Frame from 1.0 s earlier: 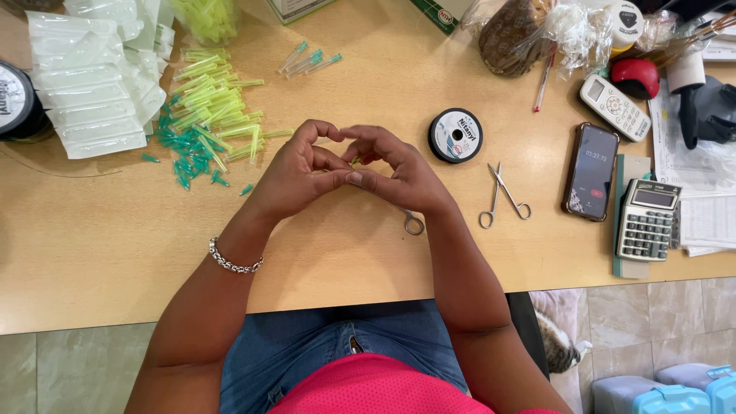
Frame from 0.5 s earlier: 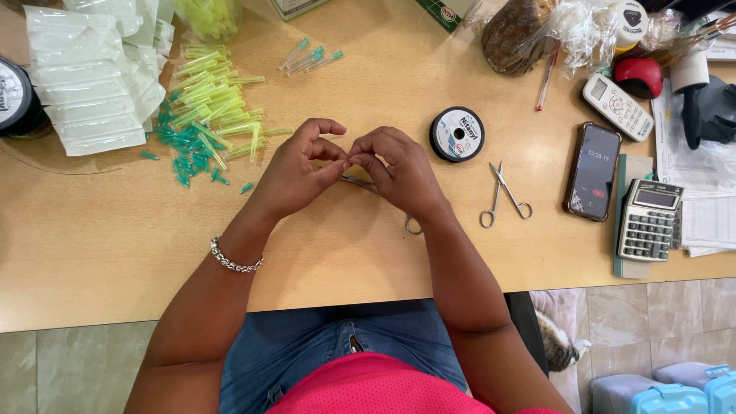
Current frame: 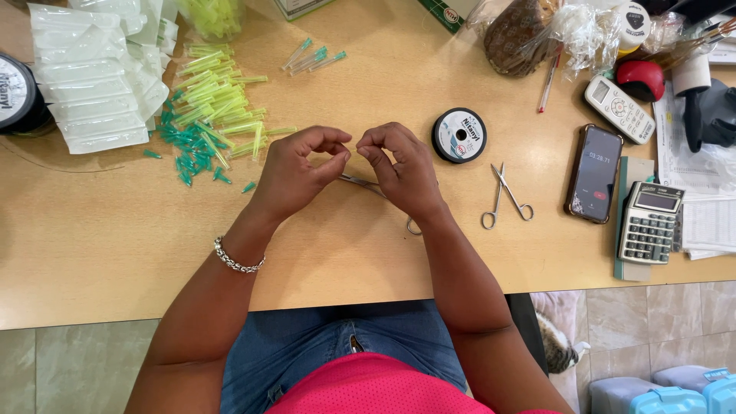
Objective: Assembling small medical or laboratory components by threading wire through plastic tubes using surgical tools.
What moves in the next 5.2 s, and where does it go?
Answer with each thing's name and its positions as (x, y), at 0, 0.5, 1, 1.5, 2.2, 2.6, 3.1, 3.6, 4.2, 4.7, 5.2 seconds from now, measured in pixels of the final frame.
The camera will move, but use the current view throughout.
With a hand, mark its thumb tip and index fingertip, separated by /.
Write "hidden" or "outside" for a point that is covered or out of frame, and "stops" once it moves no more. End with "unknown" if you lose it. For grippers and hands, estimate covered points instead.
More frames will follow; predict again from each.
small needle with yellow hub: (357, 151) (358, 147) (348, 158) (344, 159) (364, 145) (361, 143) (358, 144) (354, 144) (353, 135) (355, 149) (352, 156)
left hand: (349, 158)/(349, 143) (346, 154)/(347, 153) (350, 159)/(346, 161) (342, 163)/(341, 164) (329, 141)/(330, 129) (339, 139)/(339, 138) (346, 142)/(346, 143) (344, 143)/(344, 144) (338, 139)/(354, 131) (352, 151)/(352, 147) (349, 160)/(347, 159)
right hand: (361, 145)/(361, 146) (364, 141)/(364, 143) (340, 169)/(338, 134) (347, 161)/(341, 153) (368, 139)/(365, 140) (368, 138)/(366, 140) (367, 138)/(365, 140) (356, 147)/(356, 138) (371, 144)/(376, 116) (357, 153)/(356, 139) (355, 160)/(355, 148)

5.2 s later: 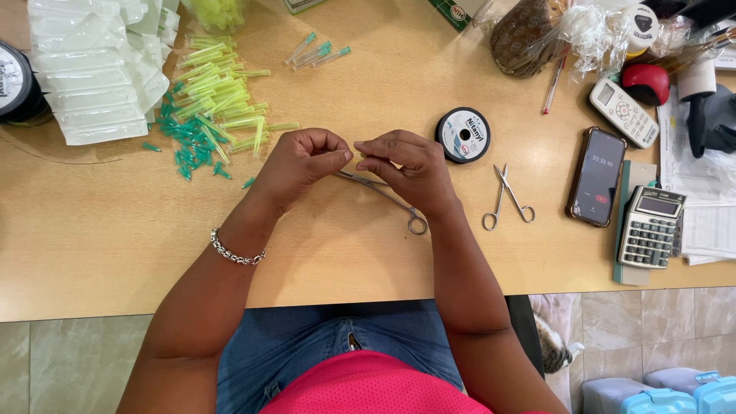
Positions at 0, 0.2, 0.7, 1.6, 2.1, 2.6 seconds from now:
left hand: (350, 159)/(348, 157) (355, 160)/(355, 157) (352, 158)/(350, 156) (353, 157)/(351, 155) (350, 155)/(361, 140) (353, 156)/(354, 143)

